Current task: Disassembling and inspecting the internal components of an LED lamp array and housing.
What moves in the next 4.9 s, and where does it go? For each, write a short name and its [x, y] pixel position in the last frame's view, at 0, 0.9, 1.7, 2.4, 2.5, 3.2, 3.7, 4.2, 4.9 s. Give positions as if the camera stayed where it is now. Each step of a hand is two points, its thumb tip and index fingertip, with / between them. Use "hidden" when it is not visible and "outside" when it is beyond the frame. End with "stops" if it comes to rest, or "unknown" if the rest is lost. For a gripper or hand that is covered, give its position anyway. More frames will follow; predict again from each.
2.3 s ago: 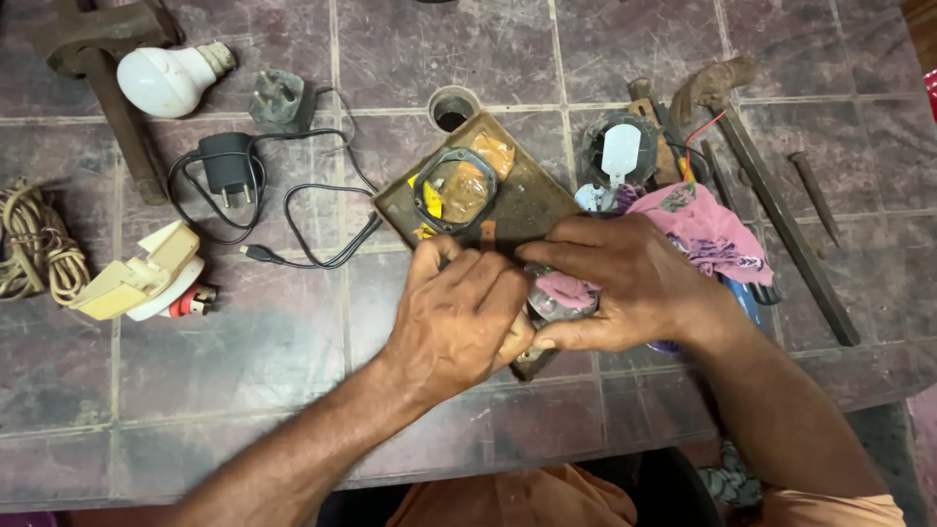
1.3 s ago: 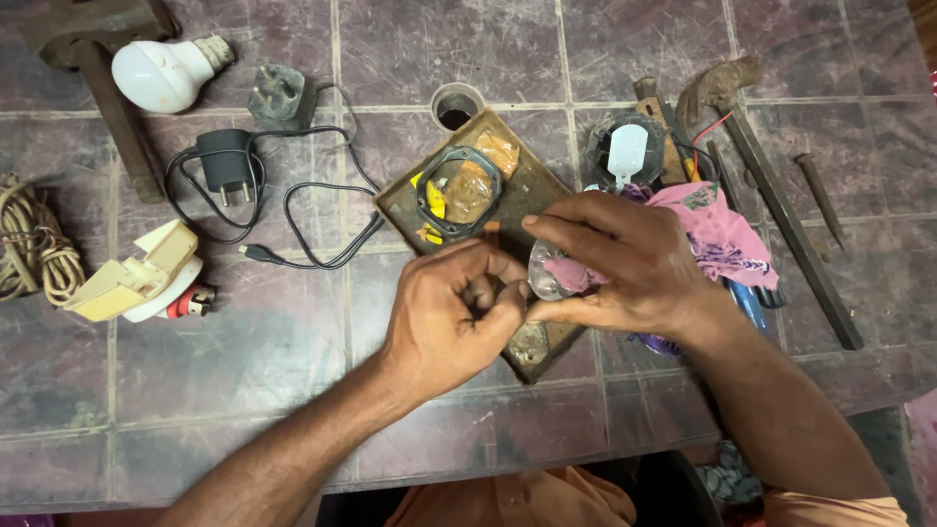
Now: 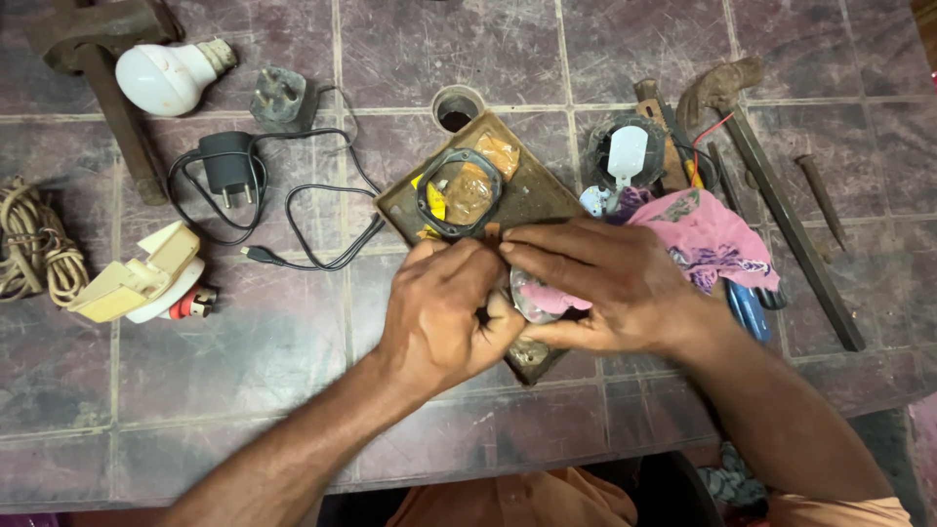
clear round LED lens array: [539, 291] [563, 283] [552, 290] [551, 260] [556, 261] [563, 271] [559, 280] [565, 278] [568, 287]
left hand: [498, 292]/[491, 283] [533, 301]/[530, 260] [523, 304]/[527, 277] [506, 266]/[506, 245] [505, 266]/[507, 250] [511, 288]/[524, 275] [514, 294]/[518, 284] [515, 296]/[524, 280] [522, 293]/[520, 293]
right hand: [523, 336]/[513, 248] [548, 310]/[540, 236] [539, 309]/[534, 256] [569, 253]/[581, 224] [576, 242]/[585, 219] [558, 261]/[572, 228] [552, 271]/[566, 238] [559, 261]/[571, 238] [562, 265]/[563, 253]

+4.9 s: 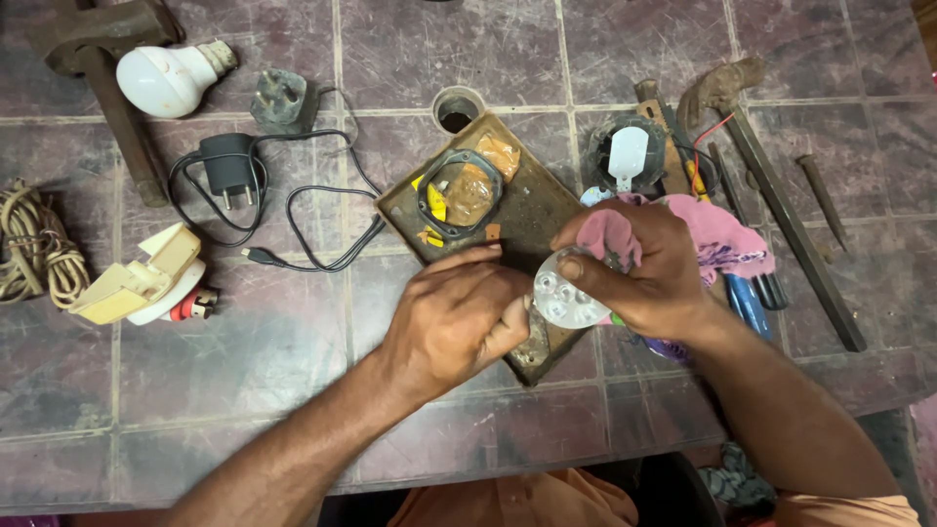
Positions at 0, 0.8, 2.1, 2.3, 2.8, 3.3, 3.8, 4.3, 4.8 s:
clear round LED lens array: [570, 288] [538, 258] [517, 270] [507, 263] [516, 272] [533, 284] [539, 289] [544, 294] [547, 287]
left hand: [523, 295]/[521, 295] [509, 266]/[501, 235] [543, 316]/[523, 214] [530, 297]/[509, 204] [525, 298]/[524, 222] [534, 295]/[545, 256] [530, 311]/[569, 270] [548, 318]/[558, 259] [543, 320]/[566, 262]
right hand: [563, 266]/[565, 254] [565, 259]/[566, 228] [582, 249]/[565, 232] [579, 266]/[557, 251] [571, 269]/[565, 257] [571, 275]/[573, 265] [578, 272]/[585, 256] [587, 280]/[586, 255] [597, 277]/[581, 268]

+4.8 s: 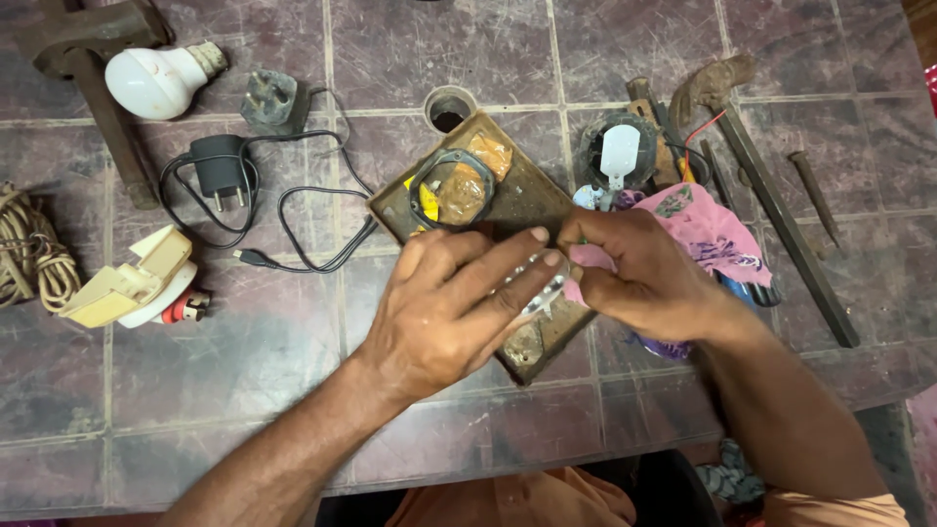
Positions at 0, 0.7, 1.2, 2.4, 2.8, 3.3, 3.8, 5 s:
clear round LED lens array: [537, 285] [524, 274] [522, 273] [516, 295] [516, 295] [515, 295] [515, 289] [533, 274]
pink patterned cloth: [695, 240] [697, 239] [668, 272] [694, 240] [692, 240] [691, 238] [691, 239] [714, 243]
left hand: [534, 318]/[555, 260] [538, 325]/[537, 244] [519, 314]/[539, 242] [518, 340]/[533, 246] [519, 341]/[532, 249] [522, 340]/[532, 247] [518, 329]/[520, 232] [502, 281]/[552, 246]
right hand: [589, 275]/[572, 266] [570, 269]/[582, 258] [602, 220]/[601, 216] [572, 297]/[547, 277] [575, 302]/[546, 279] [571, 295]/[545, 280] [566, 300]/[539, 268] [573, 261]/[563, 242]

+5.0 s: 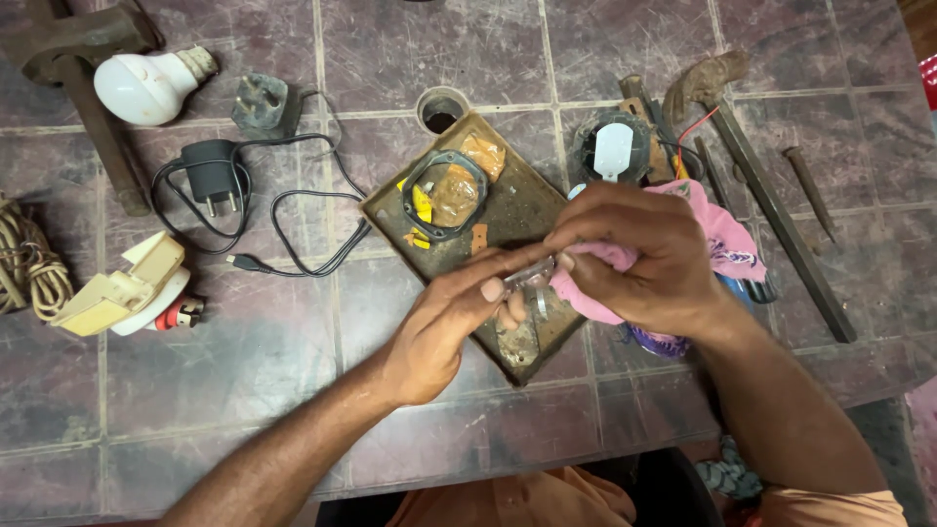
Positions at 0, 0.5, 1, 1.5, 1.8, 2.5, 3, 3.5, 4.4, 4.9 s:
clear round LED lens array: [527, 275] [524, 281] [507, 284] [508, 269] [513, 273] [527, 275] [513, 280] [502, 277] [518, 289] [499, 260]
pink patterned cloth: [707, 242] [697, 236] [693, 235] [698, 245] [702, 245] [695, 236] [661, 264] [646, 261] [696, 224] [680, 222]
left hand: [495, 283]/[546, 246] [502, 290]/[527, 264] [519, 324]/[522, 242] [519, 317]/[510, 211] [517, 307]/[526, 227] [516, 297]/[540, 243] [532, 322]/[508, 227] [469, 251]/[545, 246] [492, 272]/[540, 232] [470, 260]/[505, 194]
right hand: [567, 261]/[556, 243] [545, 271]/[558, 262] [549, 259]/[554, 251] [563, 253]/[551, 240] [562, 260]/[557, 252] [563, 259]/[564, 248] [633, 227]/[556, 220] [581, 255]/[595, 235] [580, 302]/[562, 300] [564, 284]/[552, 271]

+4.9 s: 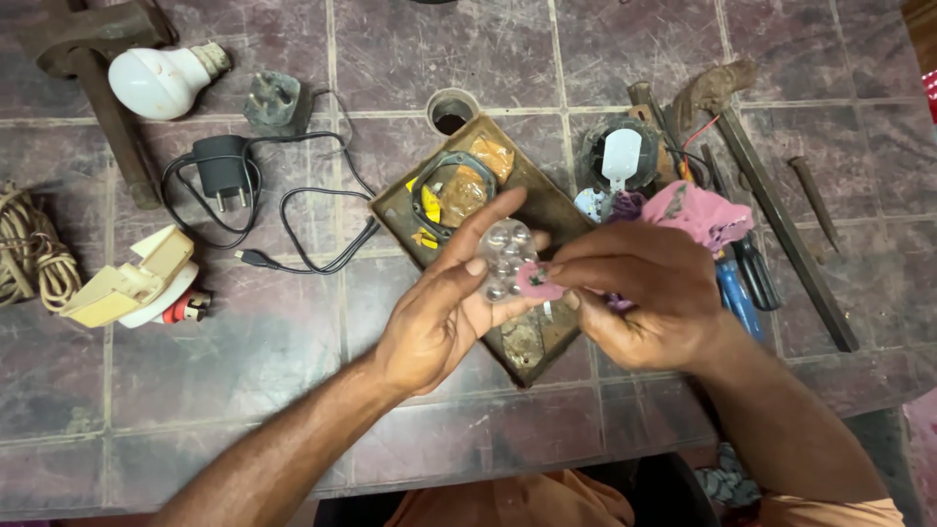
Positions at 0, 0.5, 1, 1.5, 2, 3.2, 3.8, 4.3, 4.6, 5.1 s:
clear round LED lens array: [507, 261] [504, 253] [506, 250] [516, 268] [515, 265] [493, 246] [519, 260] [516, 255] [521, 264] [529, 285]
left hand: [478, 260]/[514, 196] [519, 299]/[488, 235] [521, 297]/[498, 199] [525, 318]/[513, 223] [524, 312]/[503, 222] [450, 240]/[500, 185] [520, 294]/[523, 209] [514, 287]/[518, 206] [505, 289]/[531, 214] [552, 330]/[535, 250]
right hand: [571, 286]/[560, 273] [543, 302]/[522, 251] [561, 265]/[550, 254] [550, 276]/[539, 256] [559, 274]/[542, 261] [570, 264]/[559, 265] [548, 288]/[534, 284] [569, 266]/[544, 265] [567, 247]/[560, 251] [557, 275]/[548, 265]

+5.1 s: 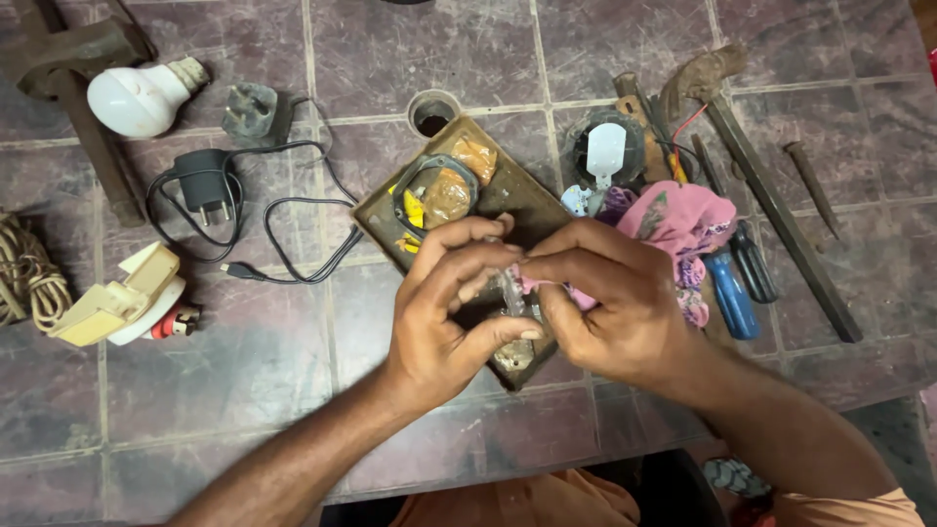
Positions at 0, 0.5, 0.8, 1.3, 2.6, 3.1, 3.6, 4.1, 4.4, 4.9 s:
clear round LED lens array: [511, 288] [493, 272] [499, 270] [502, 268] [493, 266] [497, 269] [488, 256] [480, 248] [475, 247] [485, 257]
left hand: [536, 334]/[516, 253] [526, 319]/[499, 229] [518, 321]/[500, 219] [480, 293]/[507, 214] [475, 272]/[500, 214] [473, 273]/[504, 215] [490, 278]/[484, 210] [495, 286]/[470, 211] [489, 294]/[463, 213] [506, 308]/[472, 231]
right hand: [540, 277]/[529, 268] [530, 288]/[520, 288] [539, 294]/[527, 282] [541, 289]/[523, 277] [540, 274]/[515, 266] [546, 251]/[527, 240] [539, 289]/[518, 271] [528, 301]/[508, 290] [535, 296]/[514, 281] [533, 292]/[511, 270]

